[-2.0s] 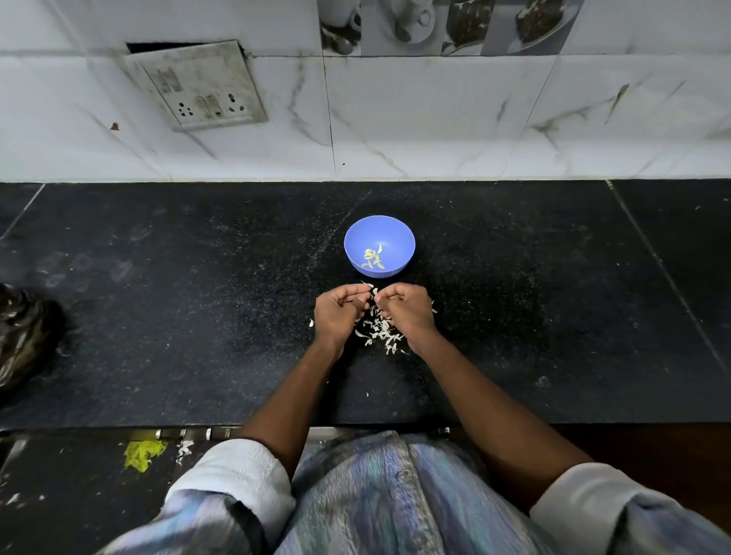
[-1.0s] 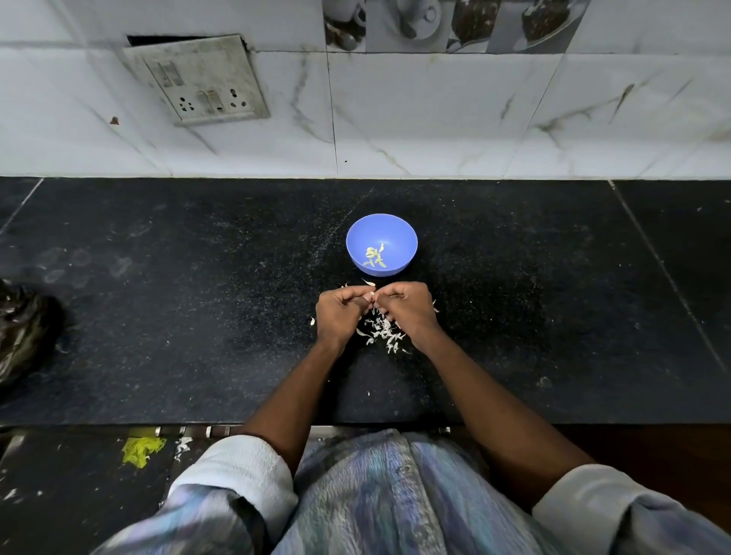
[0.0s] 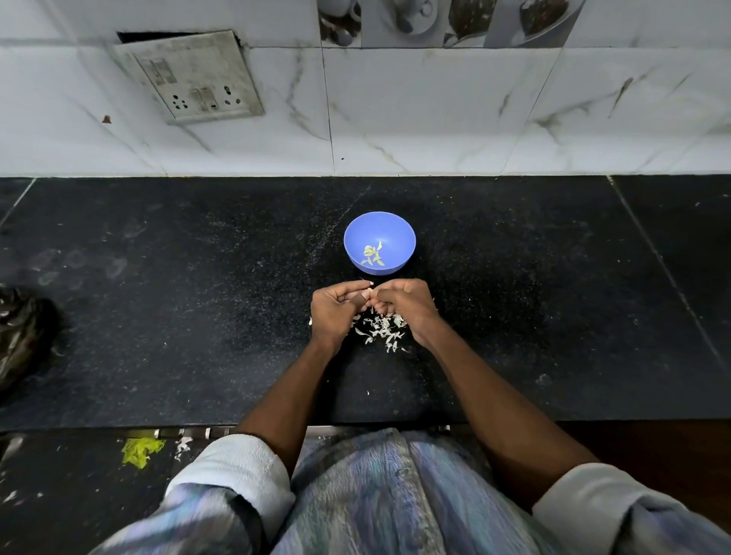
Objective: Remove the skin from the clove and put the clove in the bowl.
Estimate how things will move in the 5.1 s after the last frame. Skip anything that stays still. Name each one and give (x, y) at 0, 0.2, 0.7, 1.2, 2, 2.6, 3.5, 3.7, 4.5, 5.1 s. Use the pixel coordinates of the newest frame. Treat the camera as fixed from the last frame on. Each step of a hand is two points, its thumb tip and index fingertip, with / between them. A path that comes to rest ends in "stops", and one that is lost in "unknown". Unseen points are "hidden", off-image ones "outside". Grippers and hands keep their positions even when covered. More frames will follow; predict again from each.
left hand: (367, 297)/(367, 287) (366, 295)/(365, 289) (365, 301)/(370, 295) (360, 298)/(365, 289) (368, 290)/(373, 300) (366, 288)/(374, 298) (375, 279)/(382, 286) (371, 295)/(376, 289) (368, 289)/(368, 290) (364, 296)/(371, 293)
right hand: (379, 297)/(374, 299) (374, 294)/(373, 297) (379, 297)/(375, 299) (379, 300)/(374, 304) (381, 292)/(378, 294) (379, 293)/(373, 295) (389, 283)/(384, 283) (385, 287)/(380, 285) (381, 298)/(378, 302) (381, 297)/(375, 301)

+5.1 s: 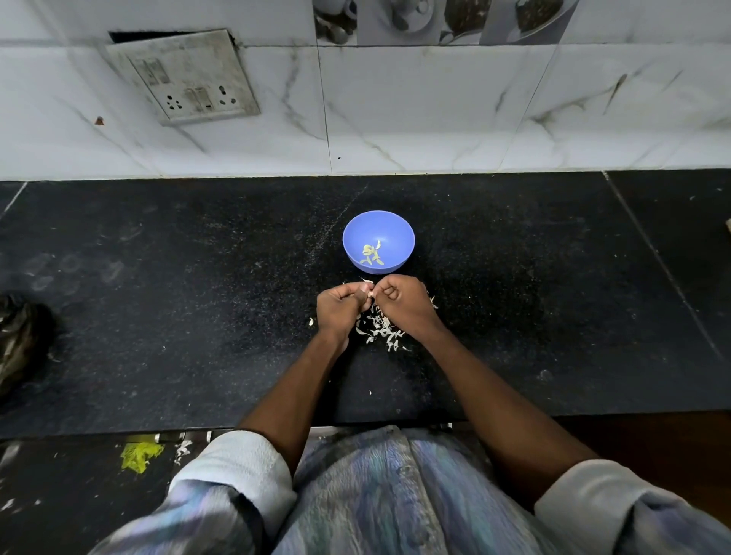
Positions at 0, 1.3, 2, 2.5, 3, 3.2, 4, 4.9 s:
left hand: (364, 296)/(372, 292) (361, 292)/(363, 290) (363, 291)/(367, 290) (365, 294)/(370, 290) (367, 292)/(370, 287) (367, 296)/(370, 285) (362, 288)/(363, 272) (360, 294)/(371, 281)
right hand: (381, 297)/(376, 300) (373, 298)/(370, 298) (379, 294)/(374, 292) (381, 293)/(375, 294) (376, 291)/(374, 288) (375, 292)/(374, 288) (370, 282)/(372, 293) (379, 291)/(374, 293)

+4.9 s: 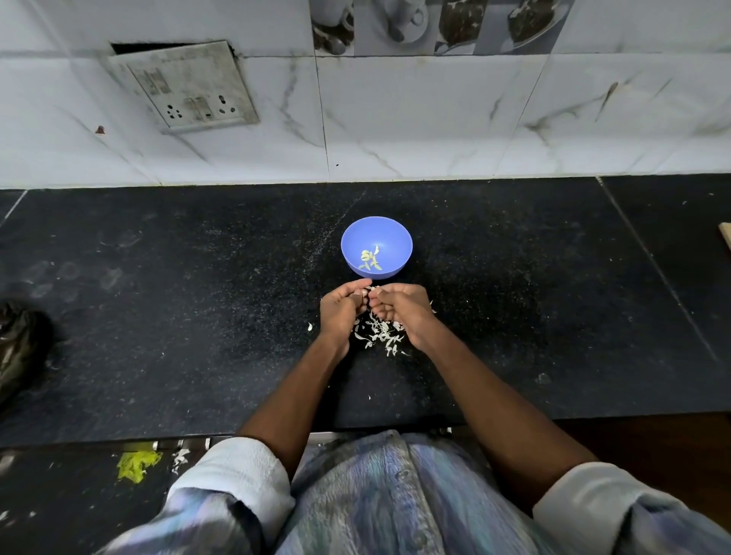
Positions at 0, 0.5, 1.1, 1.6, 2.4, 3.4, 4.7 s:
small garlic clove: (368, 291) (378, 288) (378, 291) (379, 265) (384, 259) stops
small garlic clove: hidden hidden hidden hidden (356, 338) (360, 323) (365, 309)
left hand: (359, 299)/(369, 286) (375, 291)/(375, 290) (374, 292)/(378, 297) (373, 306)/(383, 300) (316, 300)/(329, 289) (358, 326)/(365, 325) (366, 314)/(362, 306)
right hand: (378, 296)/(372, 298) (381, 291)/(376, 304) (384, 294)/(381, 304) (382, 267)/(381, 266) (358, 342)/(358, 336) (370, 323)/(363, 321) (377, 315)/(370, 316)

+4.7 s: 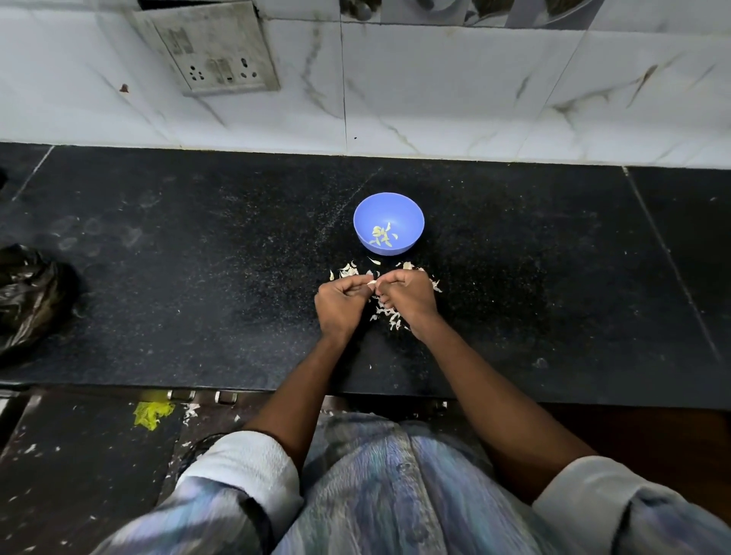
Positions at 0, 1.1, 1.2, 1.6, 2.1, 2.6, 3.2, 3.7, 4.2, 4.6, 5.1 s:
small garlic clove: (372, 283) (377, 278) (378, 274) (380, 268) (380, 273) (380, 275) (383, 278) (381, 279) stops
left hand: (373, 288)/(370, 280) (374, 281)/(375, 276) (373, 277)/(375, 272) (376, 272)/(376, 267) (372, 280)/(374, 275) (370, 280)/(378, 278) (378, 281)/(377, 273) (377, 283)/(376, 271) stops
right hand: (383, 289)/(377, 290) (386, 280)/(382, 283) (386, 275)/(382, 278) (382, 269)/(383, 273) (389, 278)/(385, 274) (388, 277)/(385, 275) (394, 280)/(390, 282) (389, 281)/(384, 283) stops

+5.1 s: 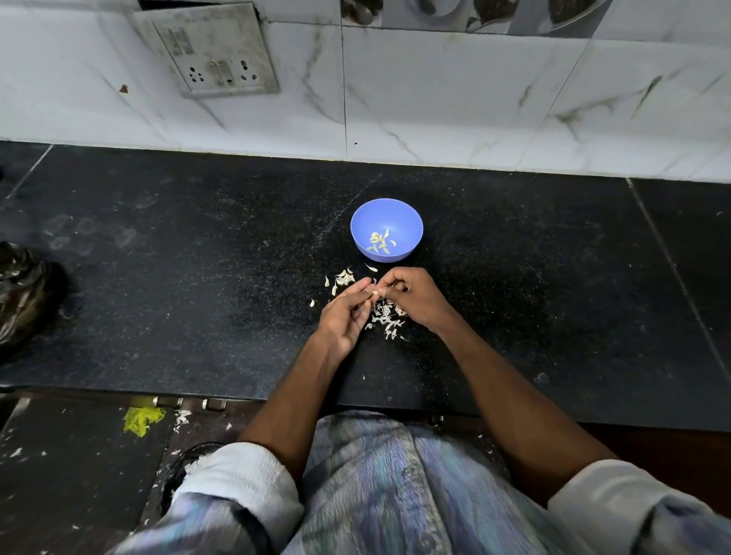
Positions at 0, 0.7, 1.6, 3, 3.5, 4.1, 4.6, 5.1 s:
left hand: (371, 293)/(369, 281) (374, 302)/(377, 286) stops

